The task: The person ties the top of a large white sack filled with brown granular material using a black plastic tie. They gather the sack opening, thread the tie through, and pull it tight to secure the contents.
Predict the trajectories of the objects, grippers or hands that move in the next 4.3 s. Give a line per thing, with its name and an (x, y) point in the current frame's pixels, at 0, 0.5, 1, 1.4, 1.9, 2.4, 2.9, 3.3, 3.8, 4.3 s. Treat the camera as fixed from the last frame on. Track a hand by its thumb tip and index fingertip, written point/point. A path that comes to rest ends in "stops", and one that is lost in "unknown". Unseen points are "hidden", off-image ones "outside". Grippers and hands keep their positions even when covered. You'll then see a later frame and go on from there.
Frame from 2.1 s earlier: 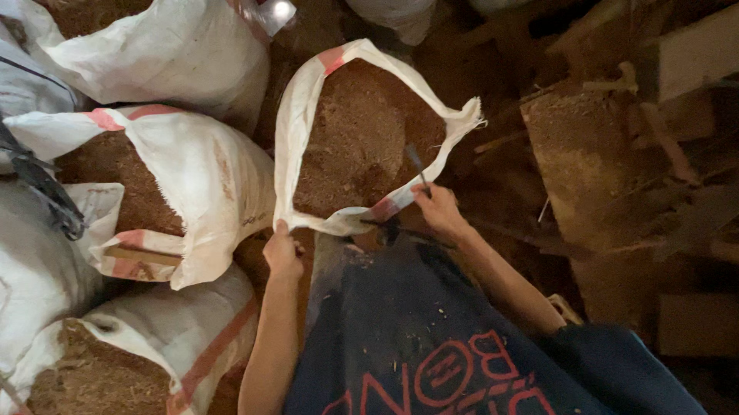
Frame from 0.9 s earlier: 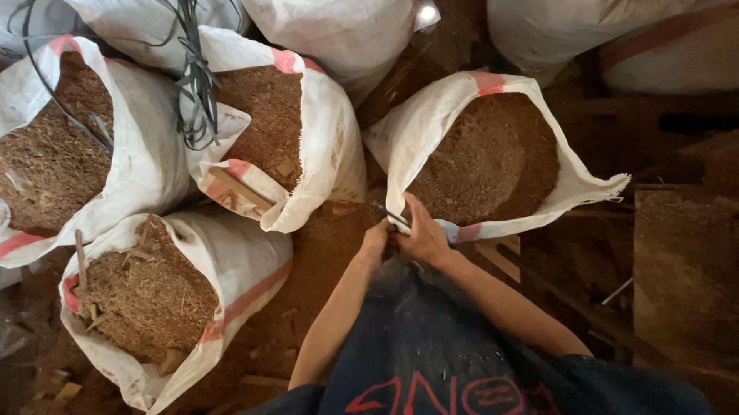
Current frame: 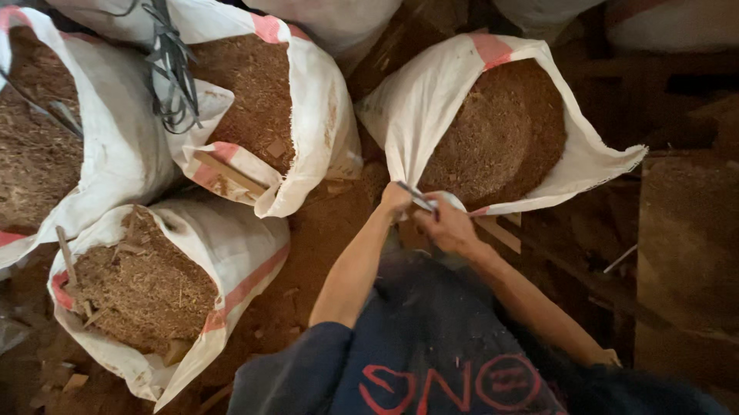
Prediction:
white woven sack of sawdust with red stripe: (485, 127) (496, 132) (491, 134) (478, 136) (482, 138) (480, 136) (473, 137) (469, 137) (464, 143) (489, 145)
black plastic tie strip: (418, 198) (402, 189) (412, 195) (418, 200) (422, 195) (417, 196) (420, 194) (413, 197) (398, 198) (415, 186)
left hand: (416, 187)/(416, 195) (405, 202)/(402, 194) (409, 193)/(414, 202) (409, 197)/(414, 204) (417, 199)/(410, 190) (414, 198)/(411, 189) (418, 196)/(412, 191) (385, 174)/(384, 177) (402, 216)/(416, 224) (424, 192)/(423, 193)
right hand: (426, 218)/(433, 208) (408, 188)/(407, 186) (417, 188)/(414, 183) (414, 205)/(418, 199) (433, 183)/(438, 193) (427, 197)/(422, 199) (426, 194)/(418, 195) (426, 206)/(435, 214) (441, 212)/(434, 222) (440, 212)/(440, 230)

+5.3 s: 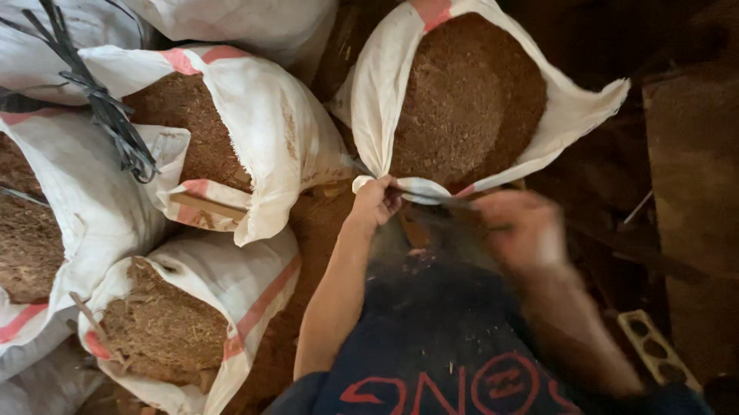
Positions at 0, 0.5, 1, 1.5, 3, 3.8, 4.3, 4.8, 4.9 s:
white woven sack of sawdust with red stripe: (462, 98) (466, 110) (469, 112) (460, 110) (450, 110) (459, 105) (458, 96) (464, 94) (465, 96)
black plastic tie strip: (433, 198) (524, 206) (449, 206) (476, 191) (416, 227) (425, 224) (434, 211) stops
left hand: (390, 179)/(393, 183) (439, 170)/(430, 168) (424, 181)/(418, 177) (433, 189)/(424, 186) (426, 195)/(422, 192) (422, 210)/(426, 206) (420, 216)/(428, 208) (428, 192)/(422, 191) (428, 178)/(421, 179)
right hand: (495, 216)/(488, 216) (716, 234)/(688, 218) (488, 196)/(483, 195) (471, 200)/(465, 203) (423, 202)/(415, 203) (432, 198)/(419, 195) (443, 180)/(415, 186) (439, 179)/(420, 179) (437, 185)/(425, 183)

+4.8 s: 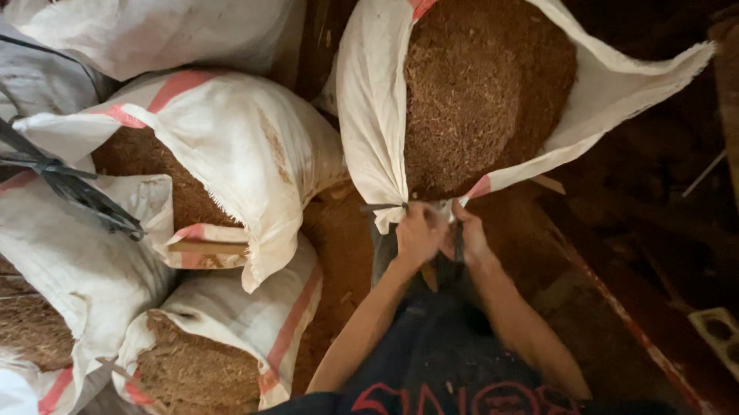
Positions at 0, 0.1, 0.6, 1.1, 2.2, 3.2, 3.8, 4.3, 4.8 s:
white woven sack of sawdust with red stripe: (473, 95) (474, 95) (463, 110) (475, 107) (434, 72) (434, 74) (440, 63) (429, 65) (411, 62)
black plastic tie strip: (457, 236) (453, 239) (452, 225) (447, 153) (439, 78) (406, 113) (411, 103) (420, 145) (409, 148)
left hand: (446, 217)/(439, 213) (444, 201)/(436, 198) (435, 189)/(431, 185) (432, 154)/(425, 145) (385, 131)/(379, 132) (400, 134)/(394, 147) (390, 138)/(389, 161) (408, 160)/(394, 142) (406, 157)/(386, 138)
right hand: (457, 198)/(435, 202) (455, 204)/(441, 203) (454, 205)/(452, 202) (431, 190)/(430, 185) (451, 93)/(440, 105) (424, 129)/(422, 136) (423, 129)/(419, 131) (402, 134)/(396, 133) (390, 128)/(381, 136)

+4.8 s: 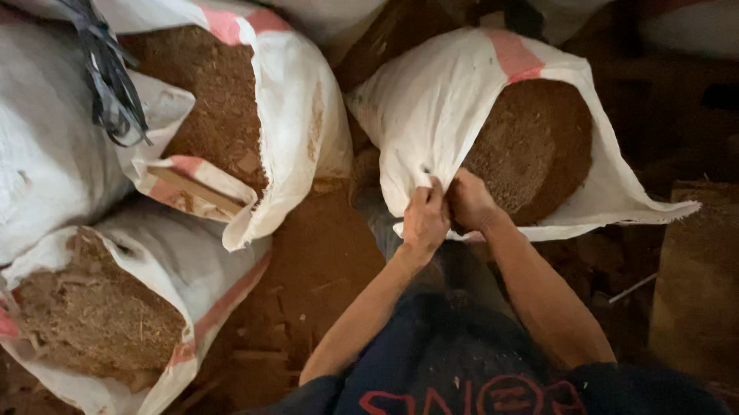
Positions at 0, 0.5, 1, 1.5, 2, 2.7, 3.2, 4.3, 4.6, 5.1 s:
white woven sack of sawdust with red stripe: (494, 138) (487, 137) (492, 134) (496, 136) (498, 136) (500, 139) (497, 136) (491, 114) (493, 105) (500, 145)
black plastic tie strip: (448, 198) (448, 204) (429, 196) (432, 195) (428, 193) (429, 193) (431, 190) (464, 123) (473, 107) (550, 157)
left hand: (443, 205)/(437, 180) (443, 196)/(439, 182) (428, 178)/(421, 166) (425, 173)/(427, 174) (422, 171)/(423, 169) (418, 171)/(421, 171) (424, 177)/(420, 169) (432, 234)/(433, 193) (429, 223)/(432, 189) (425, 200)/(425, 184)
right hand: (444, 174)/(430, 174) (442, 176)/(432, 178) (436, 181)/(427, 179) (439, 177)/(432, 169) (440, 174)/(428, 166) (443, 171)/(437, 167) (443, 171)/(438, 170) (489, 41)/(475, 65) (499, 42)/(486, 58) (551, 185)/(545, 209)

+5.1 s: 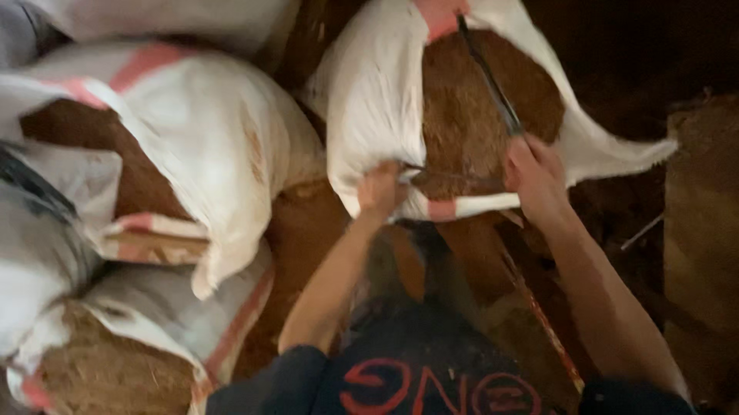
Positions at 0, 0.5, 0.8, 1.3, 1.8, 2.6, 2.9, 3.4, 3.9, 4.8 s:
white woven sack of sawdust with red stripe: (456, 110) (475, 136) (475, 123) (460, 110) (458, 105) (460, 121) (465, 142) (467, 128) (489, 137) (446, 134)
black plastic tie strip: (506, 115) (513, 237) (459, 111) (409, 117) (383, 106) (366, 163) (363, 166) (457, 166) (522, 226) (496, 247)
left hand: (402, 188)/(397, 172) (443, 217)/(442, 196) (377, 154)/(385, 151) (417, 158)/(387, 144) (395, 163)/(398, 164) (373, 162)/(391, 171) (443, 161)/(427, 190) (407, 199)/(405, 175) (426, 199)/(429, 178) (439, 218)/(423, 208)
right hand: (516, 147)/(518, 175) (561, 220)/(544, 235) (466, 171)/(482, 135) (419, 161)/(420, 133) (408, 168)/(418, 143) (419, 163)/(424, 130) (407, 206)/(408, 185) (472, 186)/(467, 207) (515, 229)/(498, 235) (496, 247)/(479, 244)

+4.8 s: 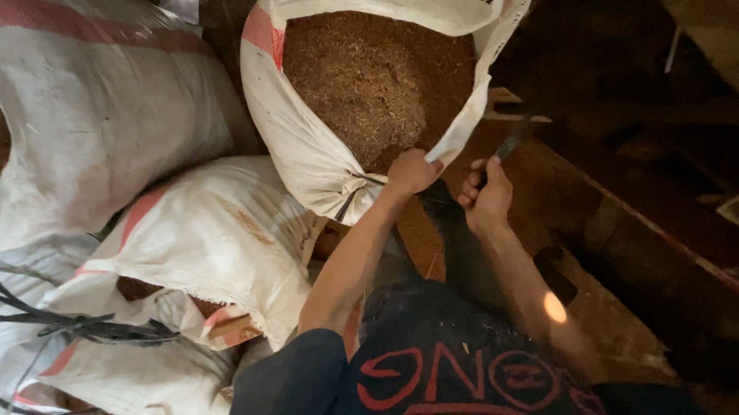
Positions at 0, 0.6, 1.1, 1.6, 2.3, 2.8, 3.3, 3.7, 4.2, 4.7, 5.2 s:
white woven sack of sawdust with red stripe: (369, 98) (357, 106) (356, 106) (371, 100) (364, 99) (362, 97) (342, 100) (317, 91) (296, 82) (274, 99) (316, 101)
black plastic tie strip: (497, 159) (462, 145) (458, 152) (439, 201) (434, 198) (431, 193) (379, 133) (366, 152) (341, 150) (258, 149) (311, 63)
left hand: (439, 165)/(422, 166) (444, 172)/(431, 187) (441, 166)/(428, 183) (434, 175)/(428, 173) (417, 170)/(411, 168) (416, 164)/(409, 158) (365, 134)/(360, 129) (340, 165)/(306, 150) (354, 174)/(303, 141) (377, 159)/(320, 149) (331, 137)/(318, 136)
right hand: (496, 159)/(477, 169) (454, 170)/(445, 176) (449, 174)/(454, 180) (435, 177)/(428, 175) (448, 157)/(428, 175) (443, 173)/(433, 179) (388, 148)/(391, 147) (354, 89)/(362, 99) (309, 75)/(319, 90) (258, 126)/(260, 131) (344, 59)/(346, 79)

